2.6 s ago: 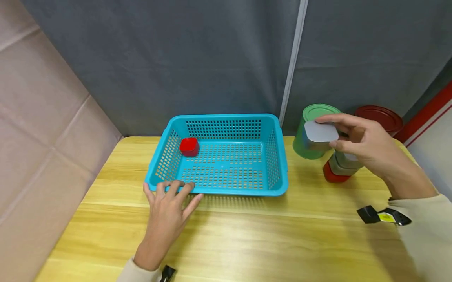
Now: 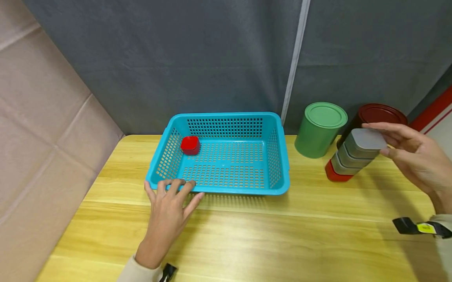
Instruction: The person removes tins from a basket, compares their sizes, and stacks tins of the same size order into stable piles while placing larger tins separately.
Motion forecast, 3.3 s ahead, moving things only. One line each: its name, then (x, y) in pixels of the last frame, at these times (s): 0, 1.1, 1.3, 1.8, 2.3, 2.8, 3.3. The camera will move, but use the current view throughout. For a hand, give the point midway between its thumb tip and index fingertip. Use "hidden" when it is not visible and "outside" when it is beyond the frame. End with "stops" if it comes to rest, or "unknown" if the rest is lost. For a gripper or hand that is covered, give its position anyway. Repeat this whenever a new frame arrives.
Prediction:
right hand: (378, 137) (371, 128) (358, 131) (310, 129) (262, 118) (226, 112) (210, 114)

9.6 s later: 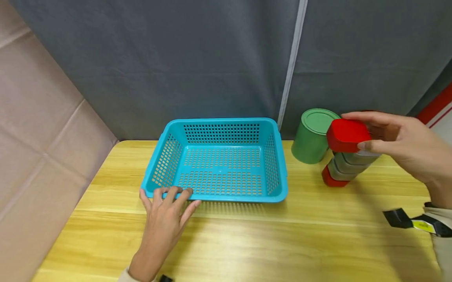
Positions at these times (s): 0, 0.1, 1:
small red rectangular tin: (348, 136) (355, 135) (375, 137)
right hand: (354, 130) (362, 130) (382, 129)

